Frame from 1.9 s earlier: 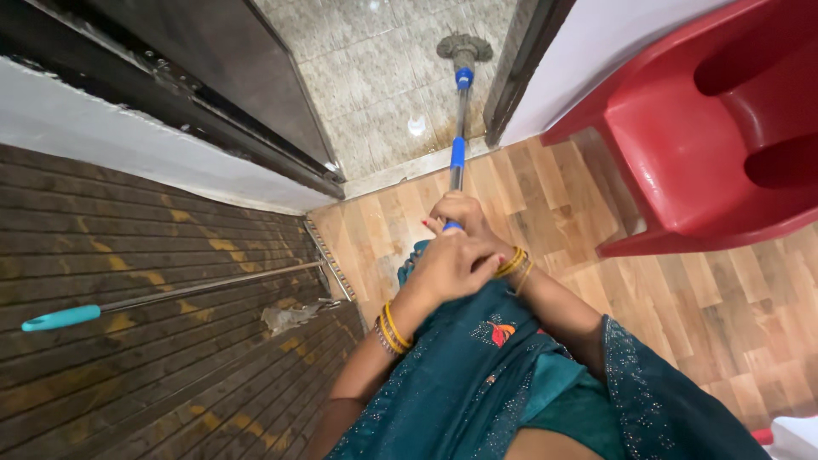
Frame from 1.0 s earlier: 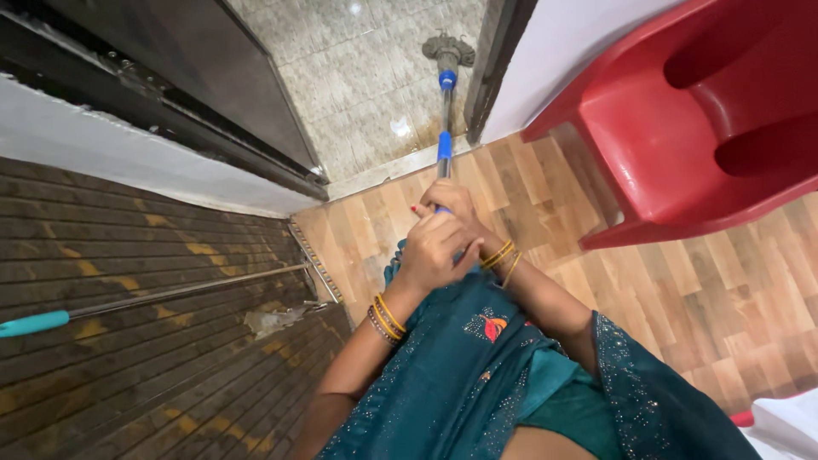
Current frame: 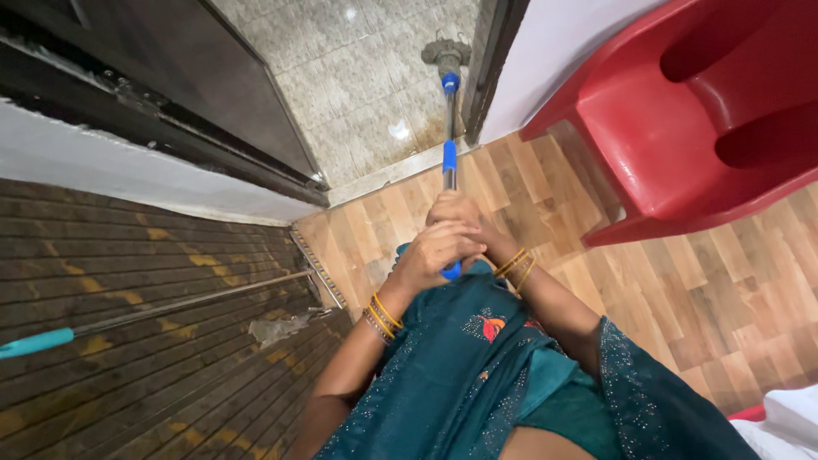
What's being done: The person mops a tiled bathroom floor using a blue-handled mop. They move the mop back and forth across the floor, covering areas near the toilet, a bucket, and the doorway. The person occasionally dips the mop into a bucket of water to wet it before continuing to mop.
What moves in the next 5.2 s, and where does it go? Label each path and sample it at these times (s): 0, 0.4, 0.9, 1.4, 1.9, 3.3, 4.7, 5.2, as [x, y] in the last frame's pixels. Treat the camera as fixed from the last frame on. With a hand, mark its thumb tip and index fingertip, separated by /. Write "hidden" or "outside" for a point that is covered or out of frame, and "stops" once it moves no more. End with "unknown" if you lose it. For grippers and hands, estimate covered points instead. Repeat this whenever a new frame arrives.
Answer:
blue-handled mop with grey string head: [450, 156] [447, 174] [452, 152] [450, 165] [450, 158] [458, 162] [459, 151] [461, 167]
left hand: [476, 260]/[482, 249] [471, 269]/[478, 253] [480, 252]/[483, 228] [475, 265]/[482, 233] [468, 255]/[470, 223] [489, 254]/[496, 221] [482, 248]/[494, 226] [485, 265]/[494, 243]
right hand: [432, 233]/[435, 228] [438, 239]/[438, 238] [447, 240]/[439, 219] [448, 265]/[439, 248] [446, 253]/[438, 239] [458, 249]/[453, 226] [460, 247]/[455, 224] [461, 259]/[452, 242]

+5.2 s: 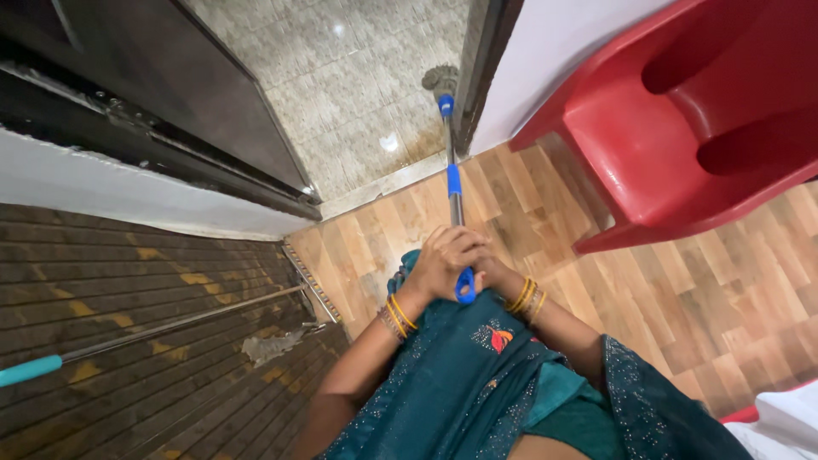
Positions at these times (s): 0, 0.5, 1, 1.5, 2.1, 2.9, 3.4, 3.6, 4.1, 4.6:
blue-handled mop with grey string head: [454, 180] [452, 161] [452, 162] [456, 162] [449, 147] [452, 154] [457, 169] [455, 163] [459, 159] [453, 154]
left hand: [480, 277]/[488, 255] [469, 248]/[479, 228] [475, 256]/[485, 234] [481, 250]/[493, 228] [471, 234]/[483, 216] [475, 244]/[485, 222] [484, 263]/[495, 238] [483, 256]/[492, 234] [484, 252]/[497, 231] [480, 246]/[490, 225]
right hand: [455, 270]/[446, 253] [458, 245]/[445, 238] [459, 255]/[450, 242] [461, 251]/[454, 227] [456, 236]/[454, 223] [459, 244]/[455, 232] [462, 255]/[457, 239] [460, 251]/[455, 234] [464, 251]/[459, 231] [461, 243]/[456, 228]

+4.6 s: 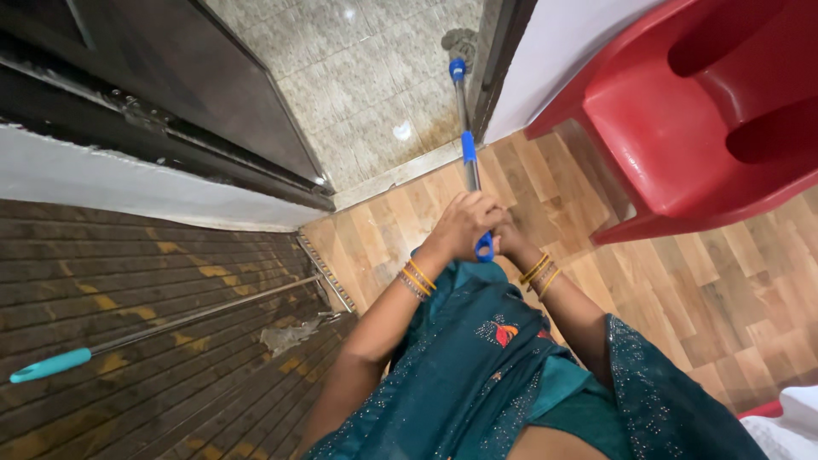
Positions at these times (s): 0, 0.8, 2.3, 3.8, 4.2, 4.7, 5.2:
blue-handled mop with grey string head: [469, 147] [466, 148] [465, 160] [447, 164] [431, 146] [427, 161] [426, 138]
left hand: [496, 241]/[506, 221] [490, 240]/[501, 219] [498, 254]/[508, 229] [472, 258]/[481, 235] [439, 236]/[449, 218] [434, 261]/[447, 240] [428, 228]/[441, 211]
right hand: [476, 237]/[471, 221] [474, 239]/[466, 225] [477, 225]/[469, 213] [452, 248]/[450, 208] [431, 238]/[428, 211] [425, 242]/[429, 211] [429, 235]/[426, 223]

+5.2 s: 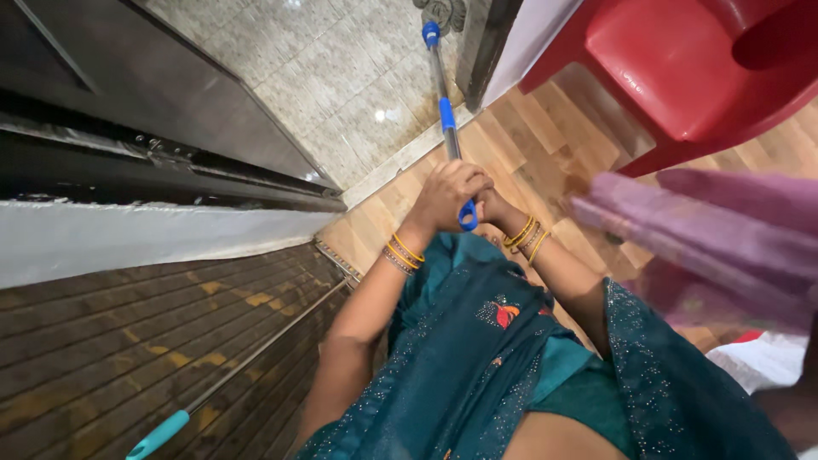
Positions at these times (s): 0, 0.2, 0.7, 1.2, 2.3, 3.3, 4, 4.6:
blue-handled mop with grey string head: [446, 115] [451, 123] [447, 123] [447, 135] [446, 152] [437, 156] [420, 158] [367, 202]
left hand: [480, 207]/[490, 187] [484, 220]/[492, 196] [476, 216]/[482, 195] [485, 233]/[492, 207] [479, 254]/[484, 230] [467, 254]/[471, 229] [435, 264]/[444, 242] [375, 321]/[387, 291]
right hand: [461, 212]/[455, 202] [464, 222]/[456, 207] [460, 223]/[449, 206] [457, 233]/[452, 188] [454, 242]/[446, 216] [450, 253]/[436, 228] [429, 257]/[425, 230] [365, 303]/[353, 287]

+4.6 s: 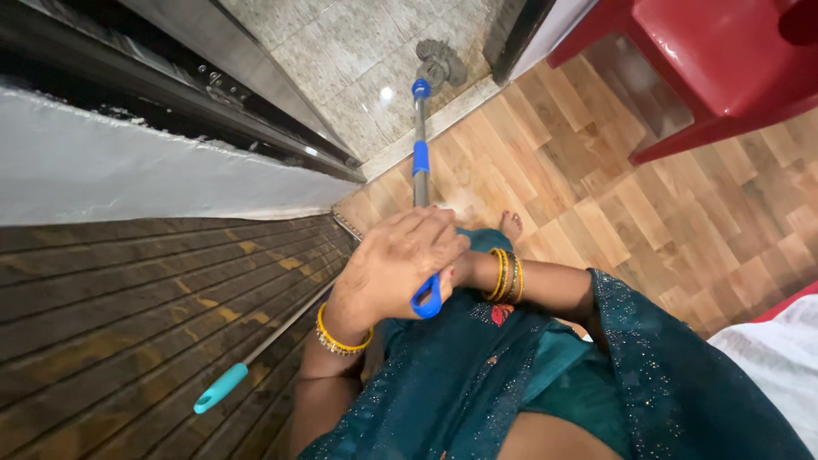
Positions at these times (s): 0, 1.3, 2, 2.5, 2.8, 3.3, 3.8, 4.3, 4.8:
blue-handled mop with grey string head: [421, 157] [449, 162] [527, 138] [537, 139] [522, 157] [493, 187] [457, 214] [455, 213] [455, 207]
left hand: [447, 272]/[461, 241] [568, 228]/[556, 229] [625, 254]/[605, 246] [604, 258]/[573, 231] [588, 265]/[569, 255] [593, 308]/[569, 295] [609, 309]/[578, 303] [617, 290]/[585, 287] [546, 336]/[528, 331]
right hand: [402, 268]/[392, 251] [440, 212]/[454, 193] [500, 197]/[509, 180] [514, 177]/[515, 164] [500, 188]/[497, 164] [479, 213]/[472, 183] [452, 235]/[440, 213] [451, 229]/[451, 220] [440, 234]/[448, 223]

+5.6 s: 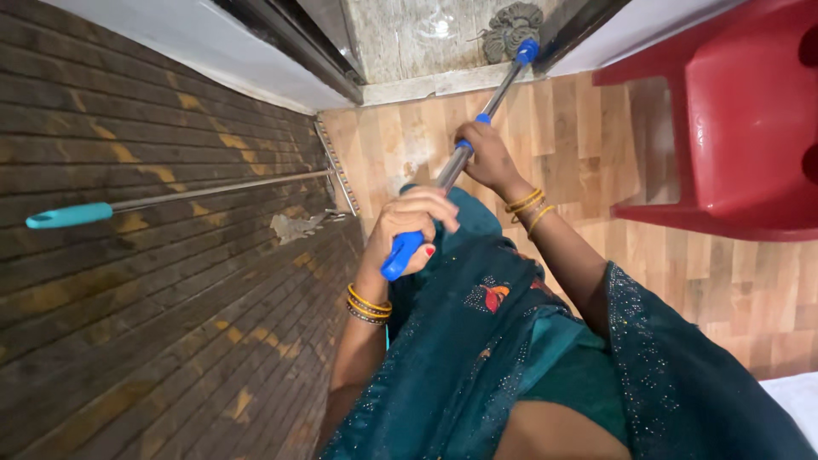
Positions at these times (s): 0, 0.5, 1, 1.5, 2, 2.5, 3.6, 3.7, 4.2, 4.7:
blue-handled mop with grey string head: [474, 132] [455, 116] [367, 107] [364, 122] [412, 142] [465, 127] [470, 117] [464, 115] [401, 113] [376, 125]
left hand: [437, 246]/[421, 240] [397, 209]/[395, 205] [343, 215]/[333, 212] [411, 252]/[386, 243] [430, 293]/[406, 268] [416, 249]/[403, 235] [427, 223]/[414, 206] [415, 223]/[401, 204] [348, 236]/[328, 207] [380, 274]/[353, 246]
right hand: [457, 155]/[461, 139] [451, 129]/[455, 106] [372, 134]/[369, 98] [362, 150]/[363, 134] [388, 163]/[400, 158] [437, 149]/[444, 143] [469, 117]/[482, 99] [463, 115]/[477, 97] [407, 113]/[415, 98] [378, 128]/[377, 115]

